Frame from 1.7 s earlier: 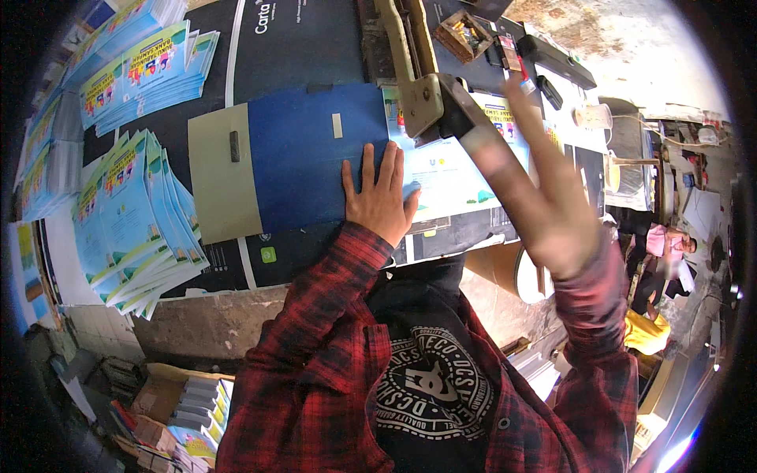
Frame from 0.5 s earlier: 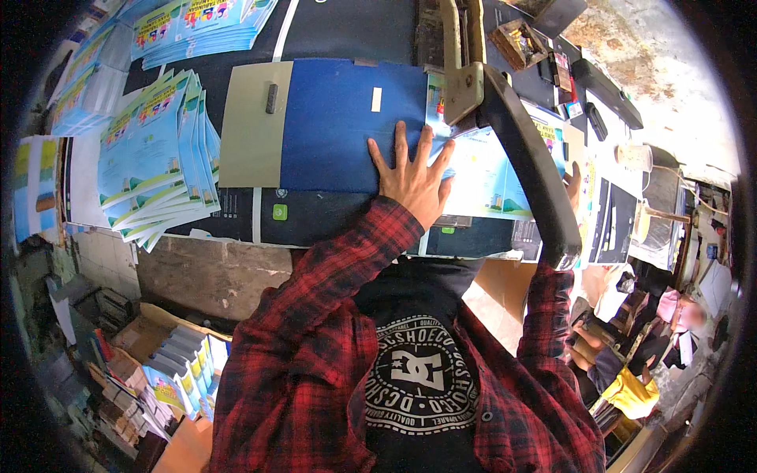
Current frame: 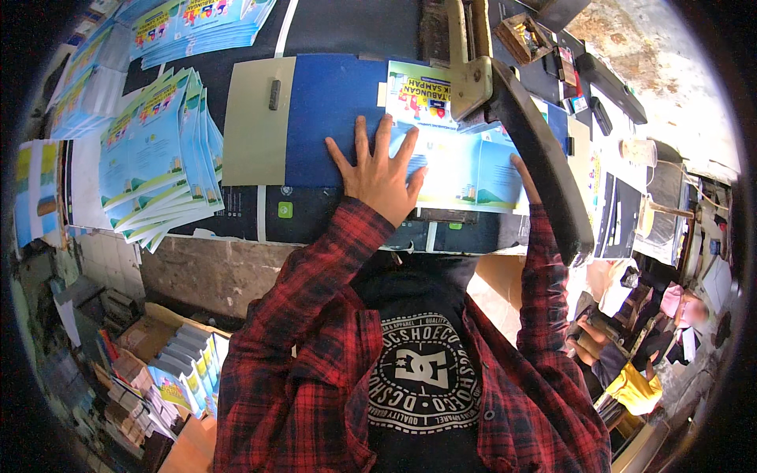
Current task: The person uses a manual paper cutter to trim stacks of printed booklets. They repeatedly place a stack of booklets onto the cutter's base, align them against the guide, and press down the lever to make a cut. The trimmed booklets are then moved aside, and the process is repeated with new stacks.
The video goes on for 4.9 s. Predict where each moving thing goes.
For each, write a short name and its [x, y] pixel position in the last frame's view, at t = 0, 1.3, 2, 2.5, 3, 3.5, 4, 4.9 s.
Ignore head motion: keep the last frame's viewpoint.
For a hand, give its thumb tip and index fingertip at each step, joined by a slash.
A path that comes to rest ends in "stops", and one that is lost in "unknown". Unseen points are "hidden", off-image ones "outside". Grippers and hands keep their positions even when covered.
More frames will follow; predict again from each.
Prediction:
dark metal lever handle: [544, 160] [504, 149] [540, 167] [540, 167] [540, 167] [540, 167] [540, 167] [491, 143]
light blue printed booklet: [471, 140] [465, 143] [440, 151] [387, 140] [390, 139] [408, 139] [420, 142] [422, 136]
left hand: [420, 172]/[414, 132] [449, 185]/[429, 135] [384, 134]/[377, 141] [298, 122]/[304, 126] [295, 116]/[304, 120] [324, 114]/[326, 116] [417, 177]/[403, 128] [424, 177]/[405, 131]
right hand: [517, 160]/[550, 139] [452, 203]/[497, 126] [508, 183]/[535, 154] [438, 172]/[458, 143] [457, 175]/[473, 137] [450, 171]/[466, 138] [447, 163]/[480, 133] [433, 191]/[483, 132]

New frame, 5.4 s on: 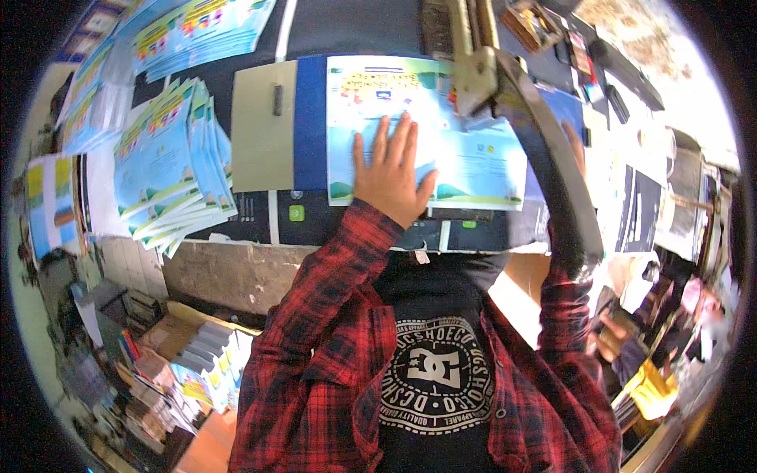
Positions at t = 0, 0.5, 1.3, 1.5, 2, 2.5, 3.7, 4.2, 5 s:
dark metal lever handle: [554, 160] [554, 160] [524, 151] [503, 145] [553, 166] stops
light blue printed booklet: [432, 132] [401, 130] [386, 133] [389, 137] [384, 132] [309, 150] [173, 156] stops
light blue printed booklet: hidden hidden hidden hidden hidden hidden [606, 208] [607, 208] [542, 280]
left hand: [434, 172]/[411, 124] [397, 168]/[372, 124] [384, 168]/[360, 124] [386, 168]/[365, 123] [358, 150]/[327, 119] [215, 166]/[205, 157] [171, 223]/[163, 192] [290, 296]/[270, 240] [474, 296]/[470, 244]
right hand: [560, 132]/[563, 115] [521, 145]/[511, 132] [458, 201]/[500, 103] [438, 198]/[474, 137] [622, 100]/[573, 55] [511, 183]/[517, 155] [602, 196]/[618, 201] [605, 196]/[619, 182] [553, 236]/[557, 240]

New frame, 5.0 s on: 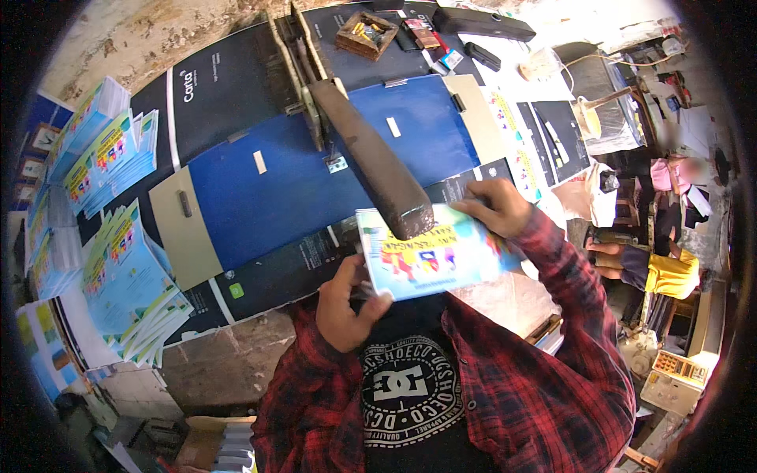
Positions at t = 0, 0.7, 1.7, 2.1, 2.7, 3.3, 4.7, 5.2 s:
light blue printed booklet: [438, 251] [367, 165] [380, 151] [377, 152] [388, 147] stops
left hand: [393, 294]/[375, 252] [291, 182]/[304, 180] [315, 160]/[313, 165] [307, 163]/[308, 167] [319, 176]/[312, 167] [345, 217]/[313, 199] [317, 162]/[312, 170] [319, 159]/[317, 165]
right hand: [460, 208]/[469, 209] [388, 159]/[401, 127] [389, 143]/[413, 110] [373, 146]/[396, 110] [389, 145]/[421, 107] unknown

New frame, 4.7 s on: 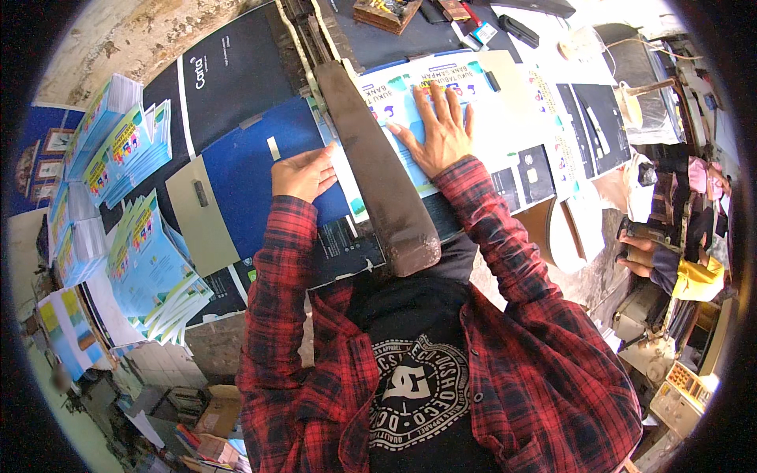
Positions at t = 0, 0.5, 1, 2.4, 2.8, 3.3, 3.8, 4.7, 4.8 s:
light blue printed booklet: [408, 130] [407, 132] [407, 138] [400, 140] [413, 134] [383, 140] [365, 153] [374, 151] [376, 147]
left hand: [332, 147]/[329, 154] [336, 143]/[335, 149] [362, 190]/[338, 153] [370, 180]/[349, 149] [373, 177]/[355, 142] [337, 190]/[318, 159] [334, 188]/[313, 162] [321, 182]/[283, 168] [320, 178]/[288, 170]
right hand: [393, 130]/[422, 87] [388, 130]/[419, 86] [392, 129]/[407, 86] [408, 100]/[392, 66] [465, 119]/[503, 84] [443, 126]/[464, 83] [278, 194]/[281, 61] [432, 100]/[460, 33] [447, 129]/[473, 79]

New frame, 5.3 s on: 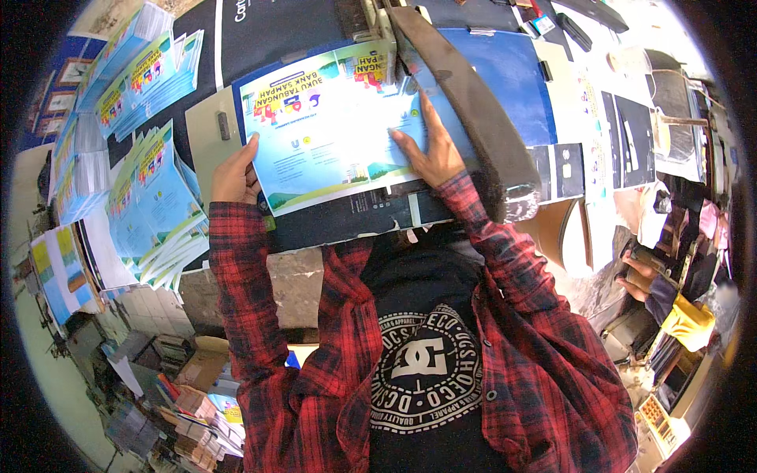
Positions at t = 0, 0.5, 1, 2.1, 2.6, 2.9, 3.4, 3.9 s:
dark metal lever handle: [475, 109] [475, 109] [475, 109] [475, 109] [475, 109] [475, 109] [475, 109] [432, 106]
light blue printed booklet: [355, 124] [368, 117] [366, 118] [365, 120] [358, 119] [319, 130] [303, 133] [314, 130]
left hand: [254, 136]/[265, 140] [276, 127]/[271, 129] [393, 150]/[356, 106] [392, 148]/[351, 109] [379, 153]/[342, 111] [351, 156]/[312, 120] [343, 158]/[304, 122] [313, 164]/[270, 130]
right hand: [406, 134]/[422, 84] [453, 123]/[450, 83] [453, 100]/[470, 65] [463, 80]/[430, 10] [489, 100]/[480, 87] [461, 91]/[456, 78] [377, 149]/[385, 2] [376, 179]/[376, 108]

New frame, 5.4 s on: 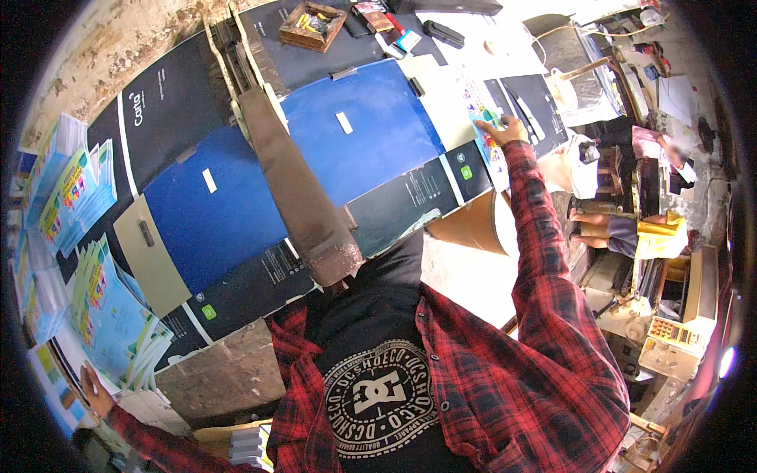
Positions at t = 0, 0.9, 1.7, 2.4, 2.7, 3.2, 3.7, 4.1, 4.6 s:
light blue printed booklet: [487, 132] [496, 132] [354, 236] [320, 154] [342, 145] stops
left hand: [88, 374]/[82, 365] [158, 398]/[138, 367] [326, 254]/[329, 247] [237, 188]/[242, 189] [270, 169]/[268, 175] [262, 175]/[268, 176] [272, 168]/[278, 169] [298, 209]/[271, 182] [305, 206]/[276, 179]
right hand: [479, 125]/[504, 121] [489, 109]/[504, 116] [363, 168]/[370, 159] [313, 161]/[327, 119] [349, 142]/[360, 103] [321, 159]/[320, 122] [322, 152]/[328, 110] [330, 151]/[333, 112] [277, 54]/outside

